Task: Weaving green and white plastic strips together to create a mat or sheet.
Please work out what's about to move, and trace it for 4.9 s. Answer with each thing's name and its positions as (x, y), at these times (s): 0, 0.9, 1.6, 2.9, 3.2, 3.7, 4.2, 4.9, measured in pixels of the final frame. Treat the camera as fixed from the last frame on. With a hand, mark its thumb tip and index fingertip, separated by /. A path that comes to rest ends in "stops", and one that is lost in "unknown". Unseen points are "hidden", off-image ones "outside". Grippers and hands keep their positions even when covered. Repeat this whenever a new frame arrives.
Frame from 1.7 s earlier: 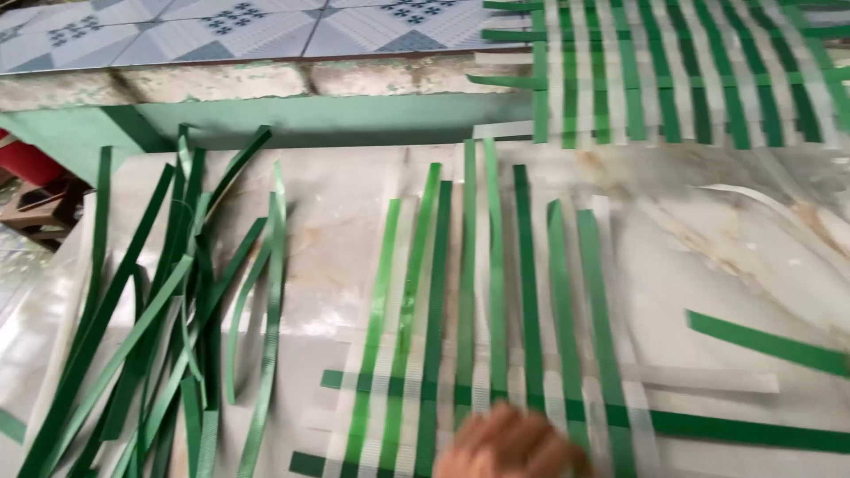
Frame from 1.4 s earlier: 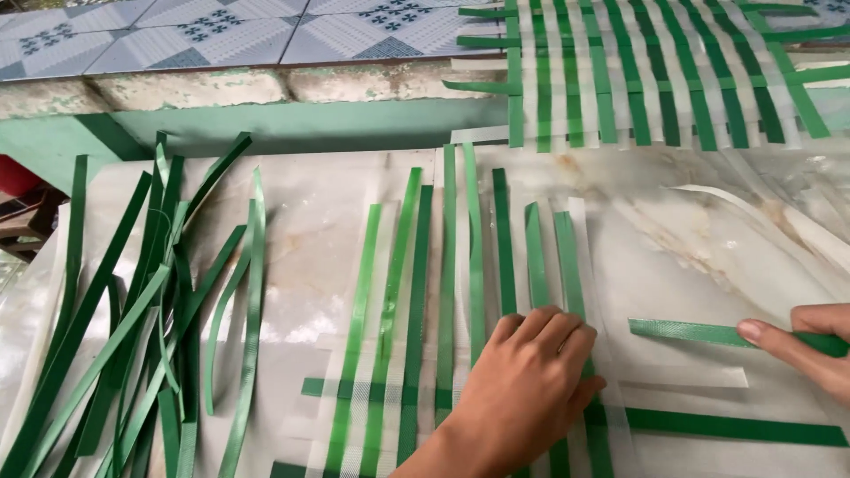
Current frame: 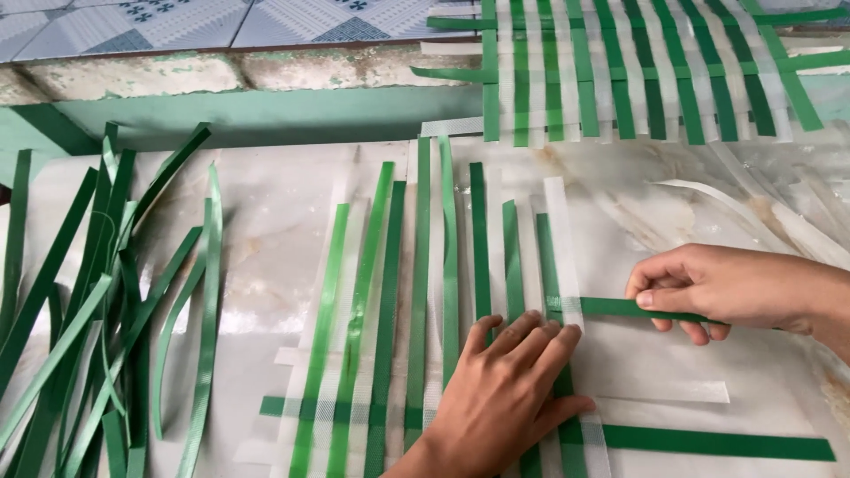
dark green plastic strip: (691, 313) (714, 326) (724, 323) (696, 317) (710, 315) (729, 309) stops
left hand: (595, 403)/(572, 332) (588, 407)/(520, 275) (566, 363)/(471, 257) (555, 353)/(455, 254) (522, 335)/(446, 258) (457, 302)/(463, 262) (450, 305)/(458, 247) (441, 253)/(452, 214)
right hand: (635, 300)/(636, 324) (603, 299)/(596, 315) (588, 297)/(600, 314) (575, 293)/(590, 297) (597, 287)/(577, 285) (618, 303)/(590, 286) (613, 305)/(584, 292) (610, 307)/(580, 292)

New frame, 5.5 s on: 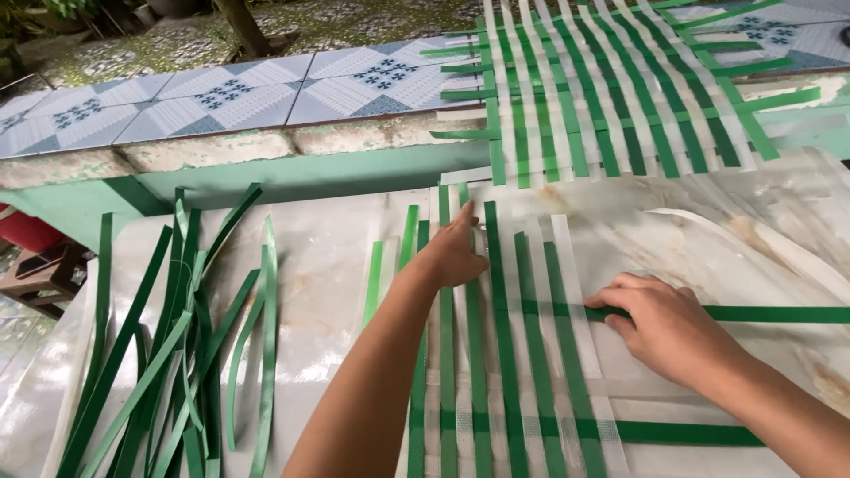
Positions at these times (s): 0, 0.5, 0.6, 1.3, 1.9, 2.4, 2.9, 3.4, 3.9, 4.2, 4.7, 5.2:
dark green plastic strip: (715, 313) (717, 319) (717, 321) (711, 324) (711, 323) (710, 323) (691, 334) (695, 331) (689, 318) (699, 315) (685, 311) (676, 316)
left hand: (479, 262)/(469, 199) (474, 231)/(464, 205) (470, 235)/(463, 206) (468, 249)/(472, 211) (472, 226)/(471, 206) (494, 226)/(474, 226) (489, 265)/(484, 280) (469, 285)/(486, 274) (467, 294)/(483, 269) (445, 292)/(476, 276) (443, 312)/(475, 283) (455, 317)/(446, 233)
right hand: (612, 317)/(585, 308) (614, 319)/(588, 310) (612, 321)/(588, 309) (611, 323)/(587, 312) (610, 323)/(585, 311) (608, 323)/(586, 312) (605, 319)/(595, 305) (601, 313)/(586, 299) (592, 317)/(583, 306) (597, 317)/(577, 297) (609, 312)/(587, 297) (609, 322)/(582, 309)

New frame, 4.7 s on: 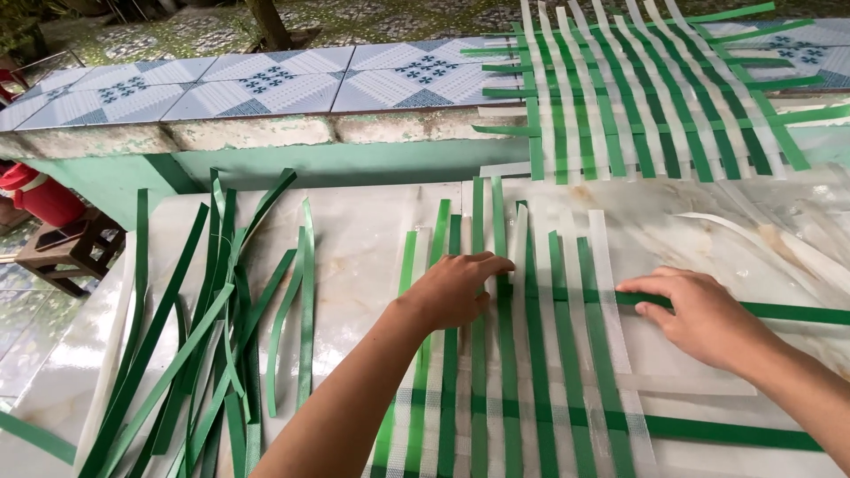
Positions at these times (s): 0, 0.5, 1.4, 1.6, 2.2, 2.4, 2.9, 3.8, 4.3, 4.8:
dark green plastic strip: (717, 307) (708, 311) (709, 318) (707, 319) (684, 315) (680, 314) (669, 320) (661, 320) stops
left hand: (481, 297)/(514, 271) (491, 302)/(486, 223) (473, 271)/(485, 272) (474, 283)/(486, 270) (482, 273)/(486, 269) (482, 275)/(486, 271) (456, 265)/(475, 245) (458, 247)/(450, 253) (461, 245)/(453, 245) (467, 247)/(470, 255)
right hand: (641, 305)/(619, 291) (641, 316)/(613, 302) (642, 318)/(617, 305) (633, 316)/(611, 298) (635, 325)/(634, 306) (648, 317)/(637, 302) (643, 323)/(630, 313) (646, 330)/(633, 322) stops

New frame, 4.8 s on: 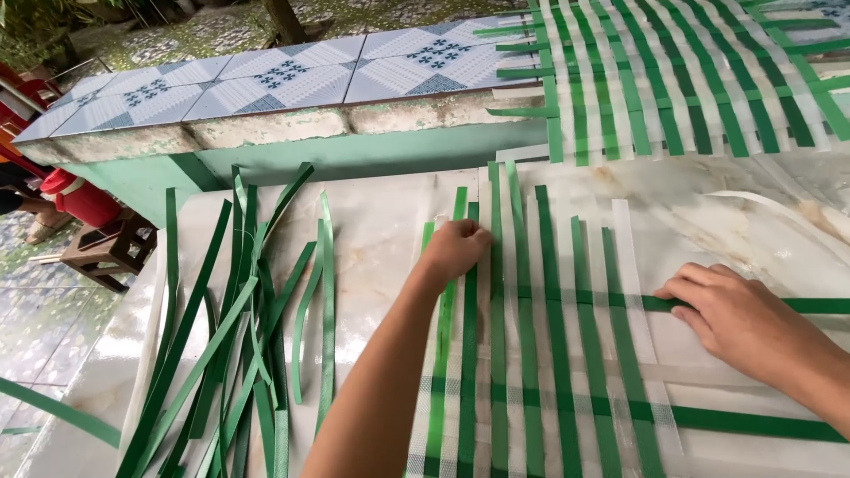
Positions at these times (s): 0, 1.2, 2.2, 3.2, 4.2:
dark green plastic strip: (691, 305) (674, 301) (665, 299) (662, 300) (657, 301)
left hand: (485, 233)/(488, 241) (481, 282)/(498, 244) (472, 249)/(494, 256) (448, 261)/(456, 255) (459, 251)/(461, 217)
right hand: (677, 313)/(659, 306) (681, 314)/(673, 296) (661, 308)/(645, 290) stops

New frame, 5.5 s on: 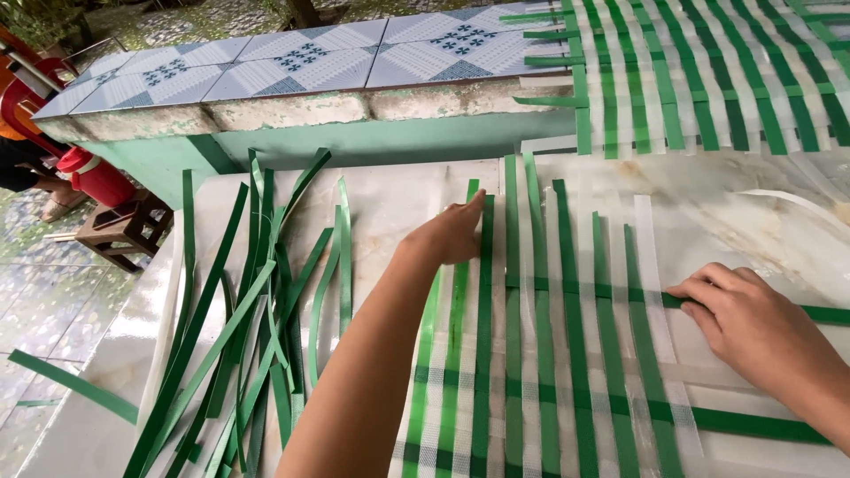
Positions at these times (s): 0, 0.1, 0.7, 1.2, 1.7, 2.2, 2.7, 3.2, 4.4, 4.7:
dark green plastic strip: (677, 301) (676, 301) (675, 300) (666, 297) (668, 296) (667, 292) (661, 290) (653, 290) stops
left hand: (464, 248)/(482, 189) (473, 252)/(480, 186) (505, 202)/(482, 192) (492, 177)/(465, 189) (489, 185)/(475, 205) (492, 190)/(482, 210) (468, 207)/(479, 186) (449, 209)/(449, 195) (446, 207)/(449, 175) (453, 216)/(429, 205)
right hand: (687, 311)/(671, 295) (686, 310)/(671, 295) (688, 314)/(675, 295) (687, 305)/(672, 289) (707, 305)/(694, 290) (694, 298)/(680, 275) (692, 295)/(677, 282) stops

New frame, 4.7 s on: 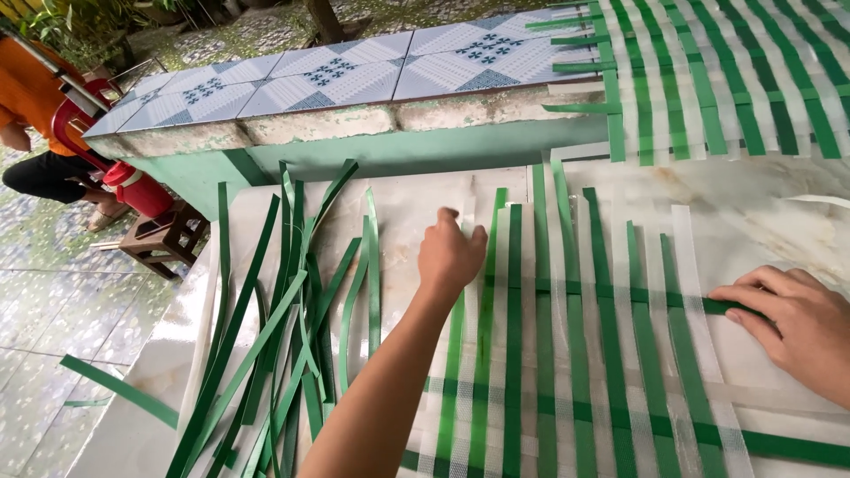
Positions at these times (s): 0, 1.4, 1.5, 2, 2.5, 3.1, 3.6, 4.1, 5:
dark green plastic strip: (685, 303) (677, 296) (677, 293) (675, 293) (670, 294) (669, 292) (662, 292) (648, 287) (640, 290)
left hand: (478, 227)/(453, 217) (455, 261)/(476, 259) (451, 266)/(475, 259) (465, 277)/(477, 256) (463, 274)/(476, 249) (447, 253)/(440, 242) (451, 246)/(456, 246) (440, 252)/(454, 246) (443, 247)/(442, 238)
right hand: (735, 311)/(714, 294) (741, 308)/(724, 291) (742, 305)/(730, 291) (740, 305)/(725, 292) (734, 305)/(715, 290) (733, 309)/(713, 284) (732, 305)/(710, 288) (743, 306)/(735, 282) (753, 308)/(731, 285)

